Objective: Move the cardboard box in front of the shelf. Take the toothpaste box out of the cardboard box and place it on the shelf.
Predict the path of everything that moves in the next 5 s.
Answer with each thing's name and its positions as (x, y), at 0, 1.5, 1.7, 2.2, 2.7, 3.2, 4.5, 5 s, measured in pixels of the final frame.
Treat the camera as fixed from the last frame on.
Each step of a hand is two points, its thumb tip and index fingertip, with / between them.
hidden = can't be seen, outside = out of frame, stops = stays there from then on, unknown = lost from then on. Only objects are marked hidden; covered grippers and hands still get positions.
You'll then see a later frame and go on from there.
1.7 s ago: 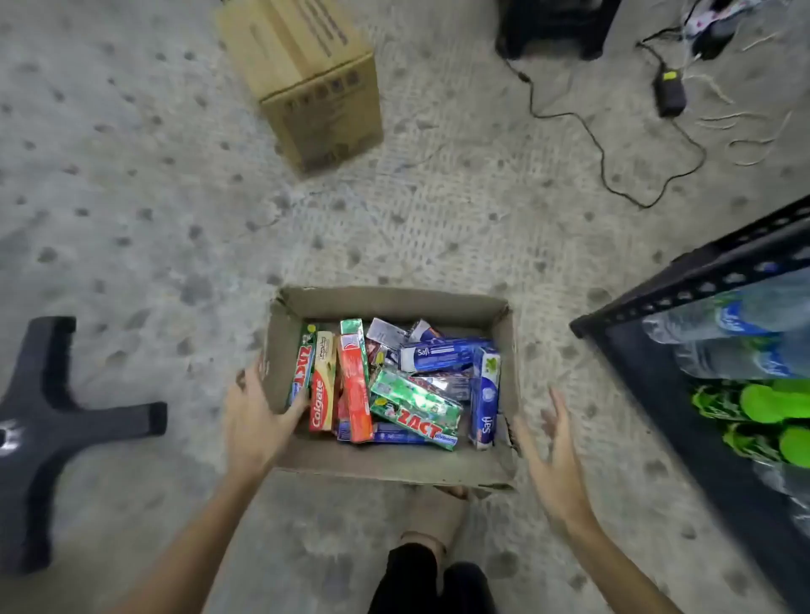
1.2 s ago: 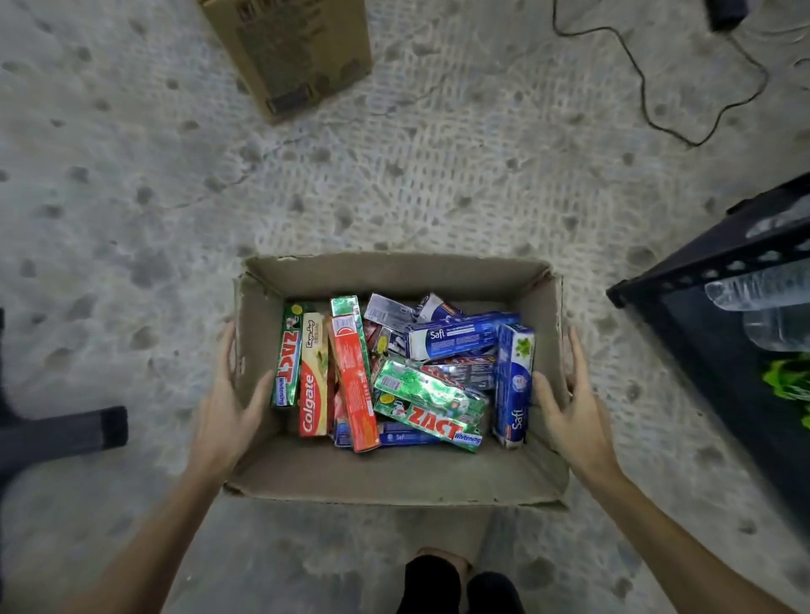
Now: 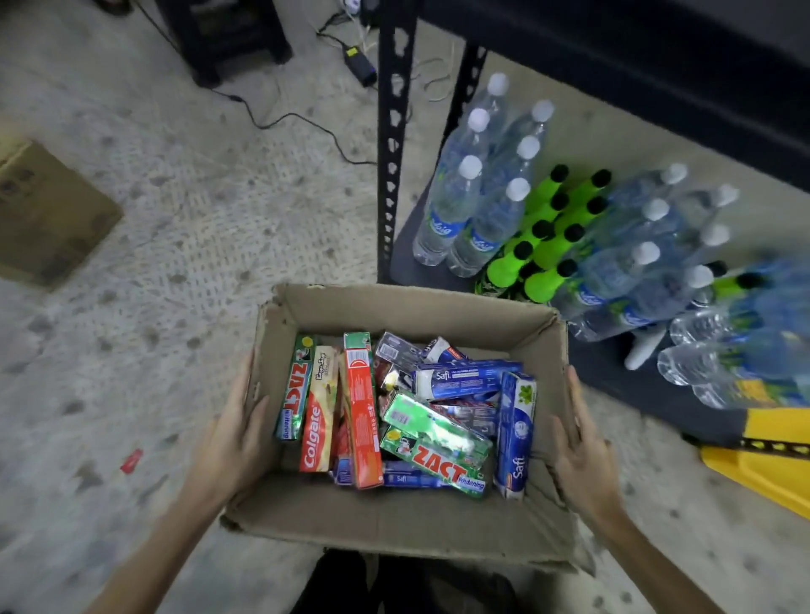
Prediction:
open cardboard box: (408, 422) (553, 445) (552, 448) (549, 453) (550, 451) stops
red and cream Colgate toothpaste box: (363, 418) (363, 418) (363, 418) (363, 418) (363, 418) (363, 418) (656, 359) outside
green Zact toothpaste box: (437, 429) (437, 429) (437, 429) (437, 429) (437, 429) (437, 429) outside outside
left hand: (272, 399)/(252, 349) (456, 391)/(453, 350) (455, 388)/(452, 349) (463, 394)/(470, 349) (461, 398)/(467, 350) (511, 427)/(501, 403) (641, 416)/(665, 349) outside
right hand: (551, 422)/(568, 368) (645, 492)/(681, 461) (642, 484)/(682, 463) (635, 482)/(682, 466) (624, 476)/(676, 466) (550, 474)/(571, 451) (794, 483)/outside outside

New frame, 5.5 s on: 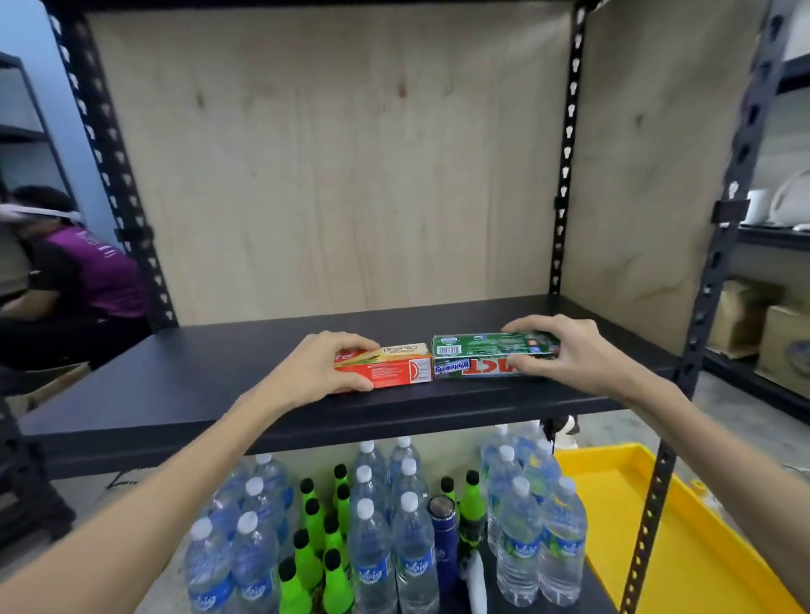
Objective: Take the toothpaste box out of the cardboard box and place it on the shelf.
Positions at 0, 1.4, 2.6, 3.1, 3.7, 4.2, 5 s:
red and cream Colgate toothpaste box: (377, 367) (387, 303) hidden hidden hidden hidden (389, 299)
green Zact toothpaste box: (496, 354) (473, 296) hidden hidden hidden hidden (477, 293)
blue Safi toothpaste box: outside outside outside outside outside outside (444, 610)
left hand: (372, 383)/(380, 345) (404, 309)/(388, 285) outside outside outside outside outside
right hand: (512, 355)/(506, 329) (485, 294)/(494, 271) outside outside outside outside outside/(458, 586)

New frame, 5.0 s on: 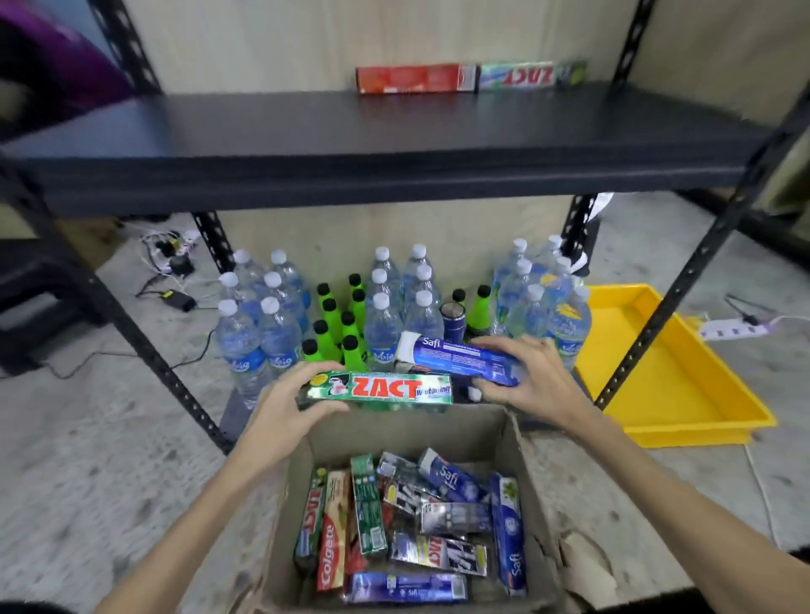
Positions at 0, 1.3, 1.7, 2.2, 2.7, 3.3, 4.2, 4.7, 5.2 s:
green Zact toothpaste box: (380, 387) (396, 96) (429, 92) (433, 84) (427, 84) (430, 73) stops
blue Safi toothpaste box: (458, 360) (551, 108) (537, 92) (531, 89) (534, 79) (552, 52) stops
green Zact toothpaste box: (368, 504) (368, 504) (368, 504) (368, 504) (368, 504) (368, 504) (368, 504) (364, 504) (352, 492)
silver Zact Smokers toothpaste box: (454, 518) (454, 518) (454, 518) (454, 518) (454, 518) (454, 518) (454, 518) (443, 517) (440, 487)
left hand: (349, 406)/(347, 369) (370, 125)/(357, 93) (399, 97)/(388, 85) (410, 89)/(398, 72) (406, 93)/(383, 71) (444, 98)/(408, 58) (401, 484)/(376, 462) (401, 526)/(356, 489) (362, 502)/(341, 482)
right hand: (477, 383)/(472, 346) (581, 100)/(573, 74) (561, 86)/(560, 58) (554, 82)/(553, 54) (548, 78)/(563, 42) (530, 94)/(548, 57) (451, 480)/(467, 445) (461, 535)/(463, 484) (441, 508)/(447, 479)

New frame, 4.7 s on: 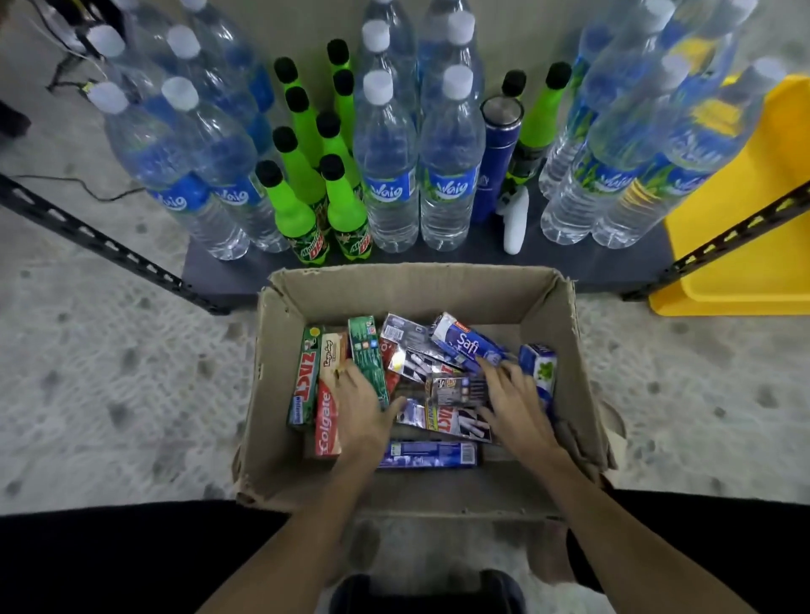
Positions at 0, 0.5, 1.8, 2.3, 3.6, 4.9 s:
green Zact toothpaste box: (368, 361) (352, 357) hidden hidden hidden hidden
silver Zact Smokers toothpaste box: (458, 390) (458, 367) hidden hidden hidden hidden
left hand: (408, 400)/(354, 358) (359, 382)/(332, 357) unknown
right hand: (478, 410)/(486, 357) (458, 390)/(469, 358) unknown

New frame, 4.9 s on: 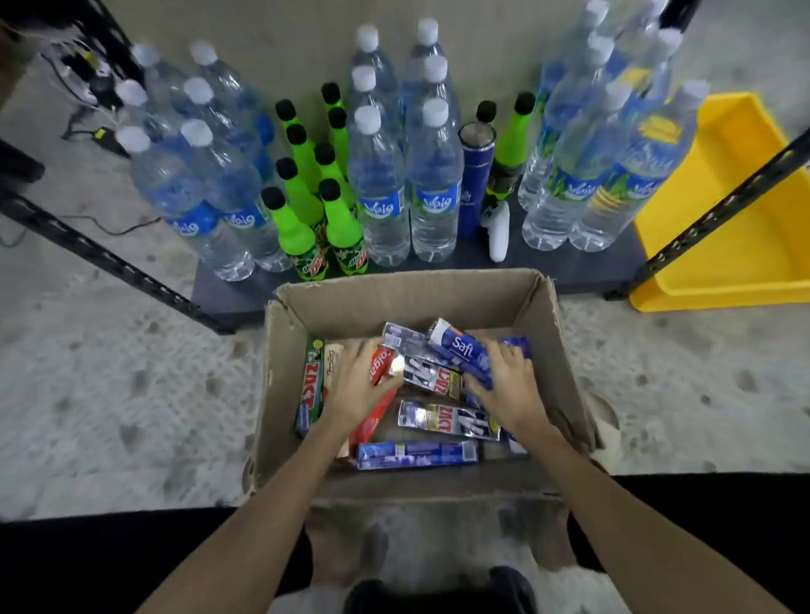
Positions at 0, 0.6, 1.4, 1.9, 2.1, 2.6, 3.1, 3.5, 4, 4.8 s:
silver Zact Smokers toothpaste box: (428, 377) (439, 381) (402, 385) (387, 344) (388, 266) outside outside outside outside outside
blue Safi toothpaste box: (462, 348) (463, 350) (430, 344) (461, 284) (537, 194) hidden outside outside outside outside
left hand: (404, 381)/(386, 342) (414, 392)/(420, 353) (371, 396)/(374, 360) (359, 365)/(348, 313) (342, 295)/(334, 229) unknown
right hand: (468, 381)/(481, 351) (469, 373)/(476, 335) (445, 369)/(449, 333) (474, 319)/(476, 271) (557, 233)/(557, 168) unknown

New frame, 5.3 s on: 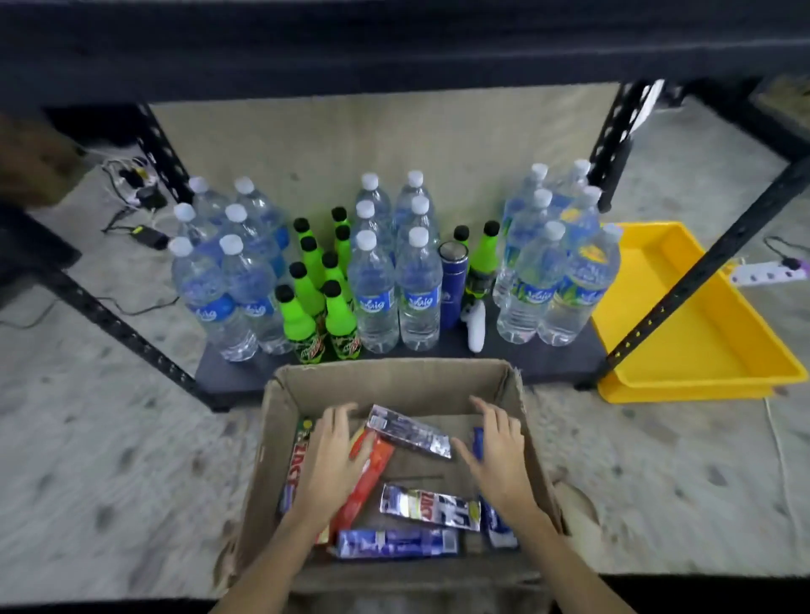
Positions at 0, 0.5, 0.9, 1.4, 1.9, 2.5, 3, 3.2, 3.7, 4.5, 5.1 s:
red Colgate toothpaste box: (363, 485) (374, 456) (375, 459) (388, 434) (346, 286) outside outside outside outside outside hidden
silver Zact Smokers toothpaste box: (410, 432) (398, 415) (403, 417) (438, 388) (542, 235) outside outside outside outside outside hidden
left hand: (370, 432)/(355, 412) (379, 473)/(366, 454) (379, 480)/(363, 452) (392, 454)/(380, 420) (341, 323)/(337, 266) outside outside outside outside (505, 68)/outside (346, 436)/(331, 412)
right hand: (451, 435)/(472, 402) (417, 453)/(427, 412) (422, 455)/(429, 424) (457, 413)/(467, 382) (546, 269)/(554, 213) outside outside outside outside (589, 55)/outside (432, 438)/(453, 404)

